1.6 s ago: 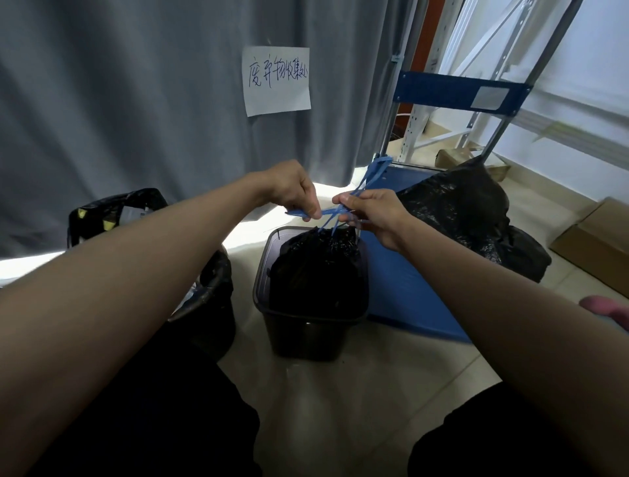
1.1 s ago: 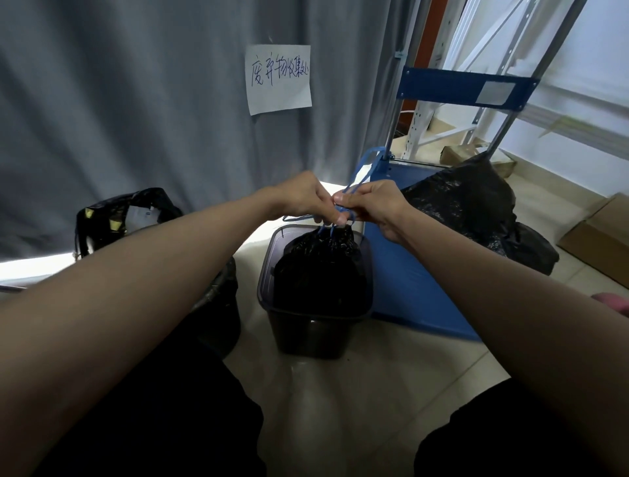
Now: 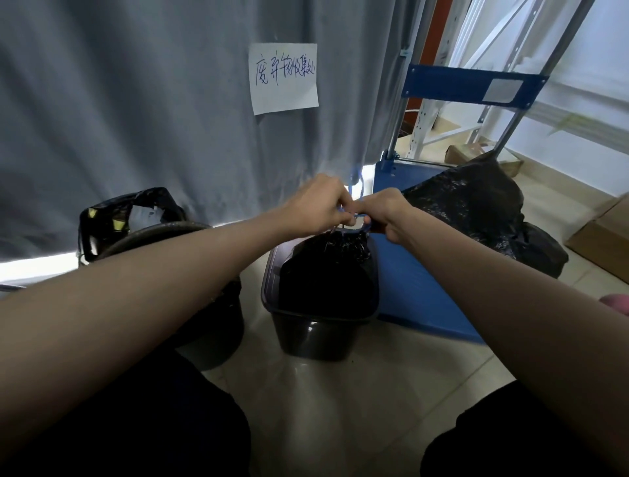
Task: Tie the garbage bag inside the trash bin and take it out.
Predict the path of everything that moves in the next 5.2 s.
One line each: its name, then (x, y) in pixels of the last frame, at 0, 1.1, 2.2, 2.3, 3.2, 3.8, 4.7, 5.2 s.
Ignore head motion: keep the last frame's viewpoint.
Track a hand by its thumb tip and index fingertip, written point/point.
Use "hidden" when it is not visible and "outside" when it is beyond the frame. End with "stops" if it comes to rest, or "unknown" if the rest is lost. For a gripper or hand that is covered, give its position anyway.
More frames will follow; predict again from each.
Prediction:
filled black garbage bag with blue drawstring: (327, 269) (321, 265) (310, 278) (309, 281) (320, 274) stops
left hand: (353, 219)/(351, 214) (322, 205)/(323, 206) (299, 236)/(312, 222) (297, 239)/(308, 233) (310, 222)/(315, 218) (315, 204)/(315, 195) (308, 231)/(307, 228) (327, 237)/(321, 222)
right hand: (343, 213)/(352, 209) (344, 187)/(357, 204) (318, 269)/(331, 273) (324, 274)/(329, 268) (333, 213)/(328, 215) (320, 223)/(318, 222) (329, 216)/(331, 217) (325, 215)/(331, 217)

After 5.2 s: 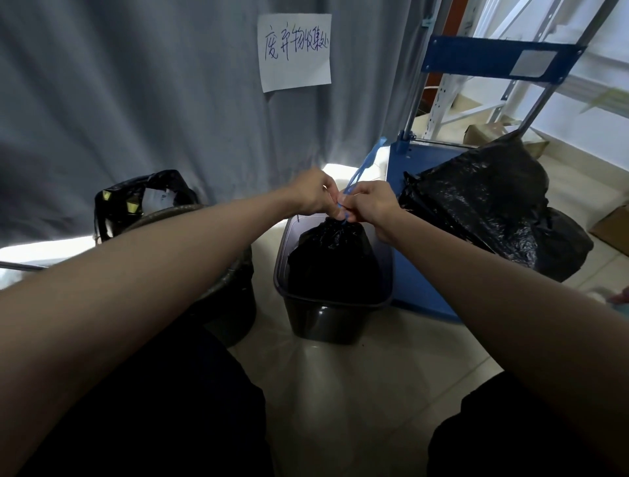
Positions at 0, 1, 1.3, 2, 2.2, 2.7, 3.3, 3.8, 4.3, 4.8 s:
left hand: (341, 221)/(335, 206) (349, 209)/(354, 199) (348, 211)/(352, 206) (313, 214)/(319, 223) (312, 213)/(317, 220) (319, 214)/(321, 221) (314, 202)/(322, 200) (326, 192)/(341, 187) (314, 232)/(318, 207) (333, 217)/(334, 219)
right hand: (340, 199)/(345, 201) (354, 202)/(355, 203) (352, 208)/(352, 208) (331, 220)/(330, 221) (327, 230)/(332, 223) (325, 221)/(333, 217) (342, 225)/(340, 230) (345, 233)/(343, 238) (350, 216)/(351, 218) (356, 232)/(357, 221)

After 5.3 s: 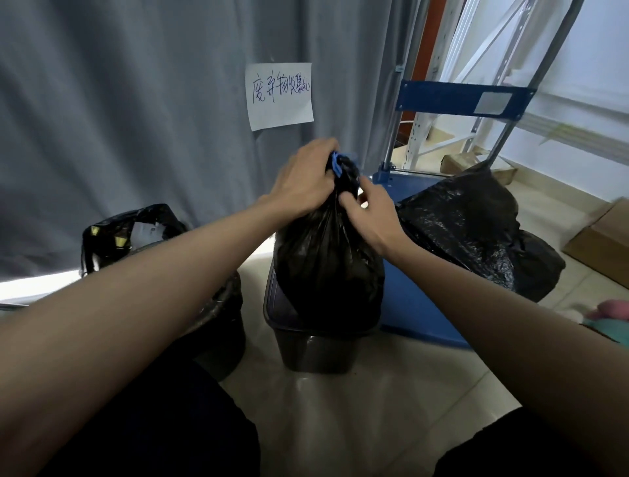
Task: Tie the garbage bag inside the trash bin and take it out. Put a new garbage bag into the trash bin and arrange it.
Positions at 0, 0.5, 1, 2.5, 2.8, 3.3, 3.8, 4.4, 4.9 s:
filled black garbage bag with blue drawstring: (329, 258) (342, 191) (314, 159) (315, 229) (343, 232) (329, 213) stops
empty black garbage bag: (470, 226) (470, 226) (470, 226) (470, 226) (470, 226) (492, 200) (487, 203) (462, 174) (338, 170)
left hand: (326, 169)/(333, 164) (330, 94)/(319, 81) (295, 83)/(292, 83) (305, 198)/(298, 187) (352, 211)/(345, 206) (474, 254)/(470, 248) (482, 260)/(467, 251) (427, 137)/(432, 137) (305, 100)/(306, 109)
right hand: (340, 193)/(340, 194) (359, 110)/(348, 101) (328, 88)/(314, 77) (321, 203)/(321, 194) (367, 212)/(366, 204) (490, 255)/(503, 241) (471, 235)/(477, 240) (445, 205)/(456, 176) (384, 135)/(378, 139)

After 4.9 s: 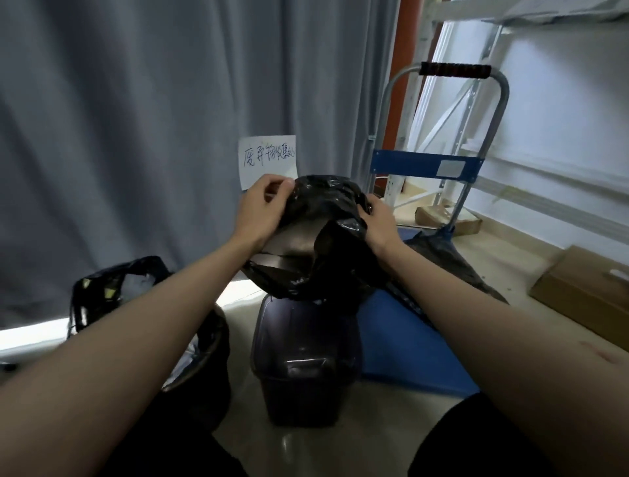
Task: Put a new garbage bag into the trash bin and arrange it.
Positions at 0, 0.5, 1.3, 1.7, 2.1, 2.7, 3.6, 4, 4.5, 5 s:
empty black garbage bag: (316, 241) (305, 282) (293, 307) (300, 312) (308, 311) (308, 315) (320, 322) (320, 328) (333, 342) (323, 328)
left hand: (291, 179)/(291, 184) (286, 238)/(280, 232) (297, 275)/(286, 260) (294, 276)/(293, 263) (299, 253)/(299, 235) (286, 297)/(299, 274) (313, 283)/(315, 272) (317, 299)/(305, 277) (329, 294)/(322, 280) (313, 309)/(318, 291)
right hand: (356, 204)/(352, 206) (344, 236)/(333, 242) (305, 303)/(307, 300) (352, 246)/(354, 233) (334, 292)/(325, 275) (356, 324)/(366, 328) (331, 300)/(338, 277) (329, 322)/(334, 307) (329, 336)/(327, 344) (343, 304)/(352, 284)

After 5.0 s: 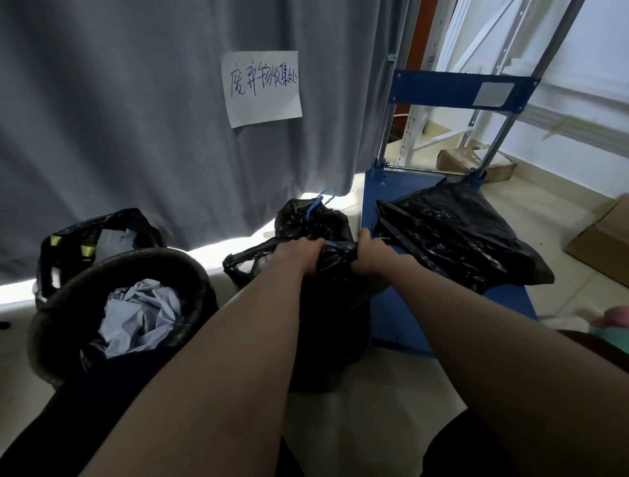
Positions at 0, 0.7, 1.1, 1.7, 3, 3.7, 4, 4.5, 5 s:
empty black garbage bag: (327, 290) (325, 296) (314, 291) (306, 303) (308, 296) (308, 313) (306, 313) (305, 312) (306, 306)
left hand: (314, 271)/(320, 250) (315, 254)/(318, 239) (278, 260)/(266, 243) (269, 334)/(278, 306) (282, 321)/(270, 311) (262, 362)/(247, 340) (255, 369)/(233, 358) (235, 362)/(219, 356) (259, 336)/(245, 321)
right hand: (350, 265)/(362, 241) (336, 262)/(336, 241) (356, 277)/(366, 268) (341, 342)/(340, 322) (344, 315)/(347, 317) (365, 363)/(373, 368) (372, 384)/(364, 370) (384, 340)/(390, 349) (351, 324)/(374, 298)

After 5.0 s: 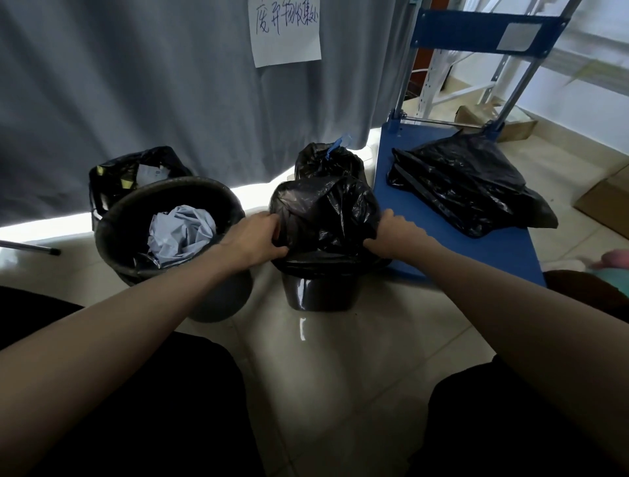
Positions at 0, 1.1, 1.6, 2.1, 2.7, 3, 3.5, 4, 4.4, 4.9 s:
left hand: (286, 247)/(274, 233) (317, 193)/(316, 180) (304, 239)/(303, 230) (322, 237)/(318, 242) (308, 256)/(310, 245) (297, 250)/(305, 243) (340, 263)/(343, 243) (327, 252)/(314, 236) (330, 247)/(315, 251) (322, 281)/(324, 265)
right hand: (365, 242)/(386, 222) (344, 194)/(338, 184) (333, 238)/(339, 231) (327, 242)/(336, 240) (334, 250)/(344, 243) (359, 259)/(351, 244) (352, 217)/(352, 217) (336, 241)/(349, 246) (349, 248)/(369, 253) (367, 255)/(373, 252)

